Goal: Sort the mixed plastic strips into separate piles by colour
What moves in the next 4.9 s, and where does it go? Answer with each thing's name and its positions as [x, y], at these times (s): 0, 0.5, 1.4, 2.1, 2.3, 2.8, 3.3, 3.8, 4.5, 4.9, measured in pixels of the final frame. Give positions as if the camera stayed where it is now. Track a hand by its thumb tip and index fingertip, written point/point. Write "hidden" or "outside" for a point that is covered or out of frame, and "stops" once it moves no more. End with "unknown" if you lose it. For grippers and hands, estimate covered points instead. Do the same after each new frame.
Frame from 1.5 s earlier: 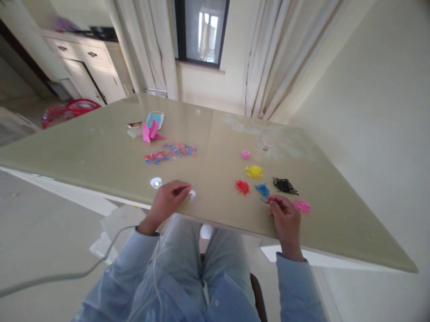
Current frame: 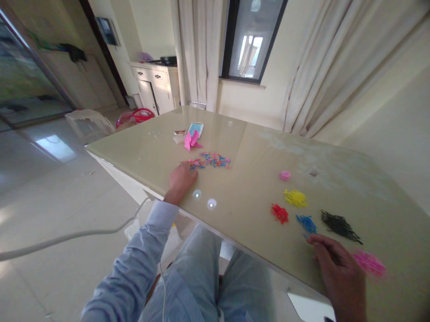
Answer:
blue plastic strip: hidden hidden hidden hidden hidden hidden [196, 169] [226, 177] [275, 202] [315, 217]
left hand: [194, 171]/[193, 166] [189, 168]/[191, 170] [188, 167]/[190, 166] [186, 165]/[187, 167] [185, 166]/[186, 166] [183, 165]/[186, 167] [195, 172]/[195, 172] [225, 180]/[221, 178] [272, 202]/[268, 201] [309, 217]/[309, 216]
right hand: [314, 243]/[312, 239] [315, 242]/[312, 239] [313, 241]/[311, 238] [314, 242]/[312, 239] [314, 242]/[312, 239] [313, 242]/[310, 238] [312, 242]/[310, 238] [313, 240]/[309, 237] [315, 241]/[308, 237] [330, 245]/[324, 241]

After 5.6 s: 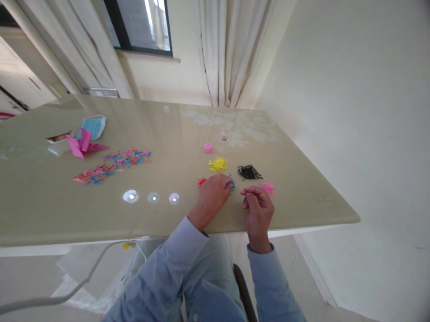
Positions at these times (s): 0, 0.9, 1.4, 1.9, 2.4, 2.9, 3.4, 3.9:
blue plastic strip: hidden hidden hidden hidden [91, 182] [175, 186] [229, 190] [234, 186]
left hand: [231, 184]/[233, 185] [159, 196]/[162, 195] [159, 201]/[165, 195] [158, 202]/[165, 197] [157, 199]/[162, 199] stops
right hand: [248, 192]/[246, 191] [225, 189]/[225, 187] [99, 186]/[100, 182] [104, 176]/[103, 182] [89, 183]/[101, 180] [171, 192]/[181, 188] [230, 196]/[233, 194] [235, 187]/[239, 187]

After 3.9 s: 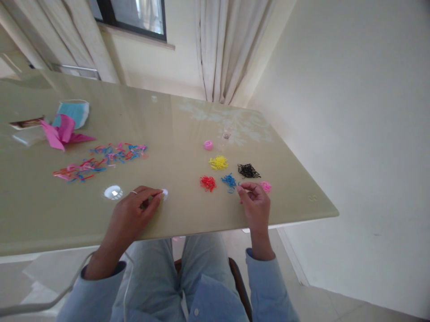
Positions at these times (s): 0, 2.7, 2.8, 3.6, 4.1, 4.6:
blue plastic strip: hidden hidden [82, 179] [183, 185] [233, 177] hidden
left hand: [160, 195]/[162, 195] [77, 182]/[84, 181] [76, 184]/[84, 185] [188, 185]/[187, 193] [232, 183]/[232, 187] [230, 179]/[228, 182]
right hand: [239, 186]/[242, 186] [238, 189]/[244, 181] [238, 189]/[244, 182] [242, 189]/[243, 185] [250, 190]/[249, 187] [250, 190]/[248, 188]

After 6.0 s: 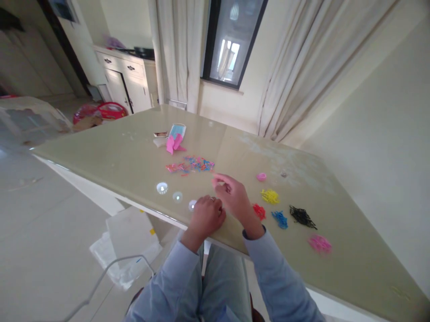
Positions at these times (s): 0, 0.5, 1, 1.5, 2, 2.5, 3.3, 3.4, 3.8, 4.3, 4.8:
blue plastic strip: hidden hidden hidden [205, 171] [241, 201] [261, 217] [288, 232] [289, 232] [291, 232] [297, 233] [291, 224]
left hand: [221, 208]/[219, 210] [230, 217]/[225, 213] [228, 215]/[224, 212] [226, 211]/[222, 212] [223, 211]/[221, 212] [224, 209]/[221, 211] stops
right hand: [216, 183]/[212, 176] [208, 170]/[205, 170] [207, 170]/[201, 168] [205, 176]/[202, 172] [238, 207]/[234, 198] [260, 222]/[259, 214] [286, 237]/[288, 232] [287, 237]/[290, 233] [290, 237]/[293, 234] [300, 241]/[301, 238] [294, 225]/[291, 221]

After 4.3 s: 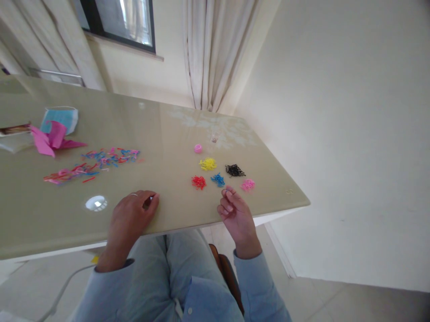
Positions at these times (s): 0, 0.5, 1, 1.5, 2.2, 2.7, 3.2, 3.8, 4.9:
blue plastic strip: hidden hidden hidden hidden hidden hidden hidden [57, 177] [213, 175]
left hand: [157, 196]/[156, 199] [156, 195]/[155, 198] [156, 195]/[155, 199] [156, 195]/[156, 199] [94, 185]/[96, 179] [52, 188]/[63, 179] [51, 185]/[62, 186] [53, 183]/[56, 190] [211, 176]/[207, 179]
right hand: [227, 194]/[229, 190] [227, 181]/[225, 179] [227, 180]/[227, 177] [224, 183]/[223, 181] [223, 182]/[222, 183] [224, 181]/[222, 185] [224, 182]/[223, 185] [221, 183]/[221, 186] [224, 184]/[218, 192]

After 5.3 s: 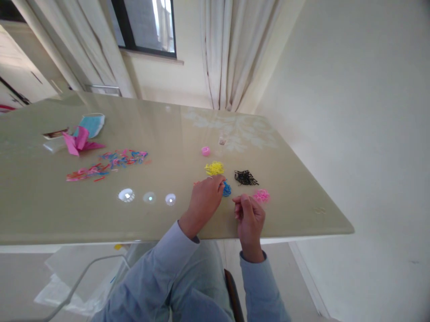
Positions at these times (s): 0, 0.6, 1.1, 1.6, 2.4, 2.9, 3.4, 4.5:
blue plastic strip: hidden hidden hidden hidden hidden [131, 163] [188, 194] [228, 186]
left hand: [223, 184]/[225, 182] [214, 182]/[216, 176] [145, 189]/[147, 191] [150, 192]/[154, 194] [155, 194]/[159, 197] [152, 195]/[158, 195] [150, 193]/[154, 194] [149, 192]/[151, 193]
right hand: [244, 195]/[233, 201] [247, 192]/[238, 200] [239, 193]/[234, 199] [151, 178]/[154, 182] [140, 159]/[140, 164] [128, 166]/[137, 165] [186, 201]/[190, 195] [229, 187]/[230, 184]

